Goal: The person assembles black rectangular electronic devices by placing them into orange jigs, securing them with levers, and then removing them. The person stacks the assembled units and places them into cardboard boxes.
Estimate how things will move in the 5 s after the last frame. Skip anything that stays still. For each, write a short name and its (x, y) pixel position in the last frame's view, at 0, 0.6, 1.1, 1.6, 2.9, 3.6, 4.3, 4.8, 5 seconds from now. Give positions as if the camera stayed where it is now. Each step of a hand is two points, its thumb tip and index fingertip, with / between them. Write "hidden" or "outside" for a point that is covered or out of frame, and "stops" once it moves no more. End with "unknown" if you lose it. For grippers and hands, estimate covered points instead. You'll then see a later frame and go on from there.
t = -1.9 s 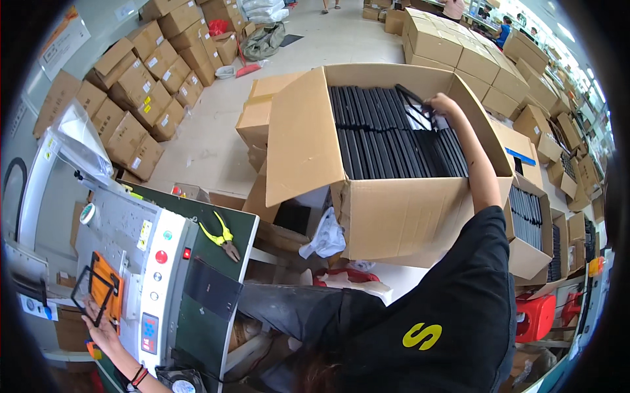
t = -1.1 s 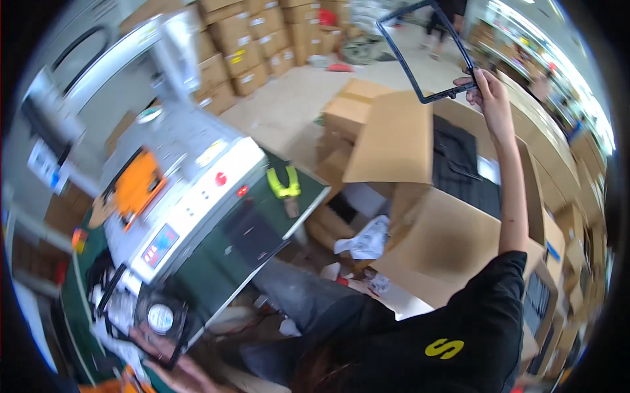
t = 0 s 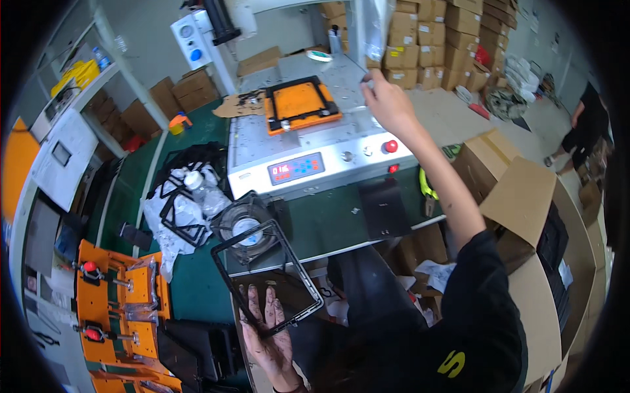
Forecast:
black rectangular plastic frame: (267, 277) (327, 259) (376, 274) (339, 332) hidden hidden hidden hidden (327, 295)
thin black panel with logo: (384, 206) (384, 206) (384, 206) (384, 206) (327, 292) stops
left hand: (243, 322)/(244, 290) (286, 297)/(295, 267) (334, 305)/(358, 283) (342, 307)/(371, 300) unknown
right hand: (367, 88)/(373, 85) (413, 161)/(417, 136) (431, 224)/(347, 202) (358, 252)/(372, 207) (362, 325)/(348, 322) (359, 326)/(344, 321) (362, 328)/(347, 322) (359, 325)/(343, 318) (348, 336)/(329, 314)

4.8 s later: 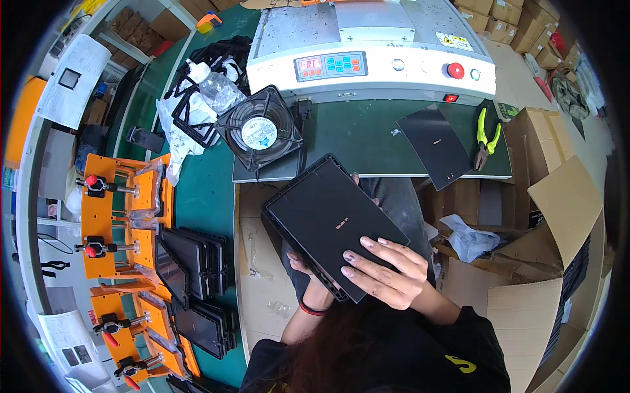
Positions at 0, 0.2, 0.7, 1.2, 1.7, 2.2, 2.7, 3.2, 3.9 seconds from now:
black rectangular plastic frame: hidden (337, 229) (311, 225) (242, 285) (222, 330) (210, 384) (212, 372) (194, 369) (183, 358)
thin black panel with logo: (338, 228) (337, 227) (311, 225) (244, 285) (223, 329) (208, 386) (211, 373) (194, 370) (183, 358)
red-handled clamp lever: (108, 339) (108, 339) (108, 339) (108, 339) (108, 339) (108, 339) outside (103, 370) (104, 369)
right hand: (363, 279)/(348, 266) (347, 287)/(333, 255) (352, 246)/(346, 223) (273, 271)/(269, 262) (249, 328)/(235, 304) (250, 392)/outside (242, 381)/(233, 381) (216, 377)/(211, 377) (193, 367)/(193, 368)

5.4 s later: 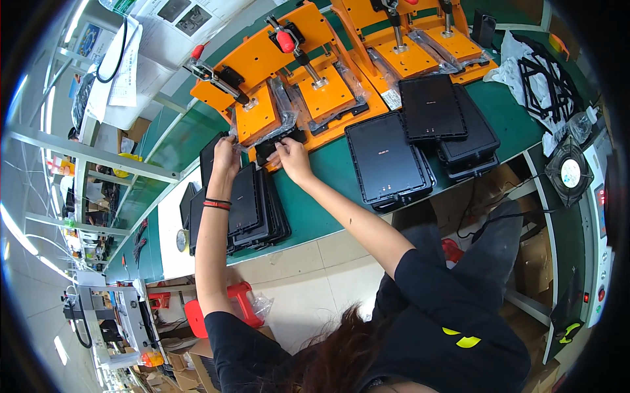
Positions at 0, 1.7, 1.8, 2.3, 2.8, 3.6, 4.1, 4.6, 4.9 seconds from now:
black rectangular plastic frame: (279, 143) (273, 144) (273, 144) (287, 169) (338, 206) (331, 214) (336, 218) (372, 145) (359, 157)
thin black panel with logo: (279, 143) (273, 144) (273, 144) (287, 169) (338, 206) (331, 214) (336, 218) (372, 145) (359, 157)
red-handled clamp lever: (197, 52) (197, 52) (197, 52) (197, 52) (197, 52) (216, 64) (213, 94) stops
left hand: (231, 134)/(236, 133) (217, 130)/(233, 115) (216, 130)/(232, 115) (212, 118)/(237, 126) (156, 62)/(180, 51) (230, 57)/(228, 56) (264, 154)/(296, 138) (280, 68)/(332, 68) (292, 77)/(340, 81)
right hand: (272, 143)/(272, 148) (267, 143)/(267, 153) (267, 143)/(267, 152) (293, 194)/(295, 203) (346, 247)/(343, 250) (345, 251)/(344, 252) (358, 264)/(358, 260) (410, 197)/(412, 174) (381, 206)/(380, 194)

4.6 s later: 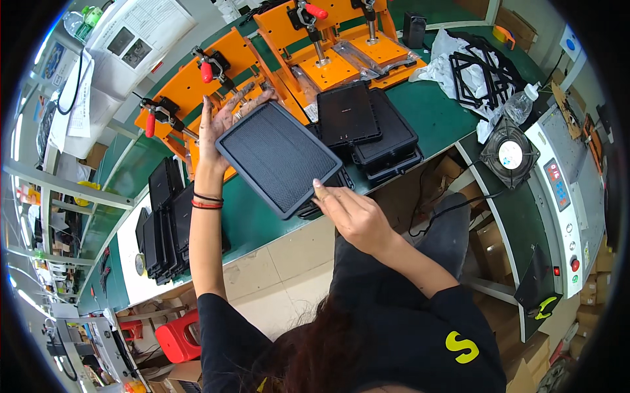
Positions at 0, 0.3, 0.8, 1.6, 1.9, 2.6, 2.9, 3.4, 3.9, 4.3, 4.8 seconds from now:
black rectangular plastic frame: (279, 158) (275, 170) (294, 165) (308, 167) stops
thin black panel with logo: (279, 158) (275, 170) (294, 165) (308, 167) stops
black framed panel unit: (348, 115) (348, 115) (348, 115) (348, 115) (353, 109) (352, 114) (362, 115) (367, 122) (361, 113) (364, 109) (362, 102)
left hand: (203, 96)/(252, 90) (217, 102)/(262, 101) (256, 95)/(288, 100) (283, 105)/(302, 114) (291, 95)/(295, 97) (319, 78)/(304, 79) (322, 76)/(314, 84) (334, 82)/(324, 89) (337, 83)/(352, 93) (340, 86)/(355, 93) (341, 79)/(356, 86)
right hand: (324, 202)/(321, 180) (302, 213)/(298, 202) (308, 207)/(307, 199) (319, 211)/(317, 200) (357, 153)/(355, 145) (363, 142)/(362, 132) (379, 150)/(376, 140) (385, 153)/(387, 140) (391, 107)/(392, 105) (391, 103)/(391, 99) (393, 95)/(388, 91)

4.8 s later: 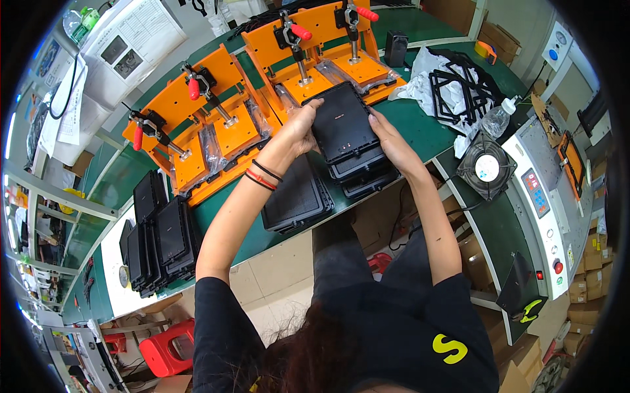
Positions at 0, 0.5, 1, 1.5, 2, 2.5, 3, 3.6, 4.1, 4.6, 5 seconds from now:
black framed panel unit: (342, 122) (285, 134) (277, 163) (282, 174) (282, 176) (291, 183) (291, 183) (291, 183) (291, 183) hidden hidden
stack of black framed panels: (366, 175) (366, 175) (366, 175) (366, 175) (366, 175) (366, 175) (361, 150) (357, 152) (369, 154) stops
left hand: (322, 100)/(336, 106) (267, 106)/(277, 115) (257, 143)/(262, 152) (248, 151)/(243, 156) (270, 128)/(265, 141) (272, 136)/(265, 130) (343, 107)/(336, 105) (349, 113)/(334, 113) (415, 120)/(407, 107) (555, 227)/(548, 228) (507, 199)/(505, 205)
right hand: (371, 115)/(367, 110) (318, 131)/(321, 119) (295, 165)/(310, 146) (303, 184)/(316, 149) (278, 230)/(274, 199) (287, 243)/(286, 206) (346, 194)/(377, 173) (341, 188)/(363, 159) (397, 201)/(425, 179) (508, 322)/(523, 334) outside

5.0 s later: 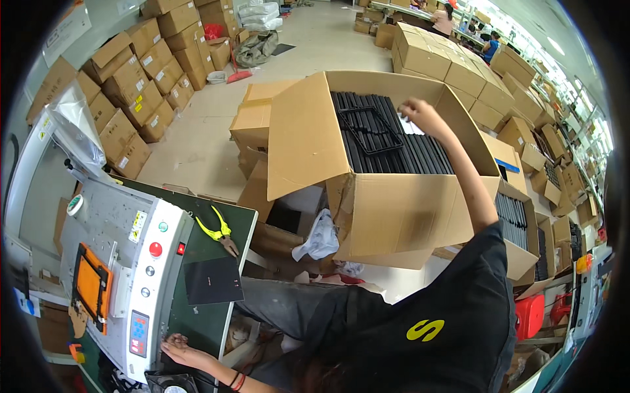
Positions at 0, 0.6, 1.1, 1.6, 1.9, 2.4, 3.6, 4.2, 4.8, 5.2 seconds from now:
black rectangular plastic frame: (92, 287) (92, 287) (92, 280) (135, 386) outside outside outside outside outside outside
black rectangular plastic frame: (370, 131) (366, 115) (349, 95) (277, 147) (94, 253) (90, 275) (97, 274) stops
left hand: (166, 341)/(170, 334) (114, 285)/(89, 304) (95, 255)/(63, 274) (146, 390)/outside outside outside outside outside outside outside
right hand: (402, 113)/(405, 110) (376, 90)/(372, 80) (393, 99)/(390, 90) (322, 155)/(311, 148) (117, 280)/(110, 272) (98, 295)/(98, 288) (78, 288)/(74, 287) (76, 285)/(74, 284) (72, 285)/(69, 282) (68, 278)/(66, 272)

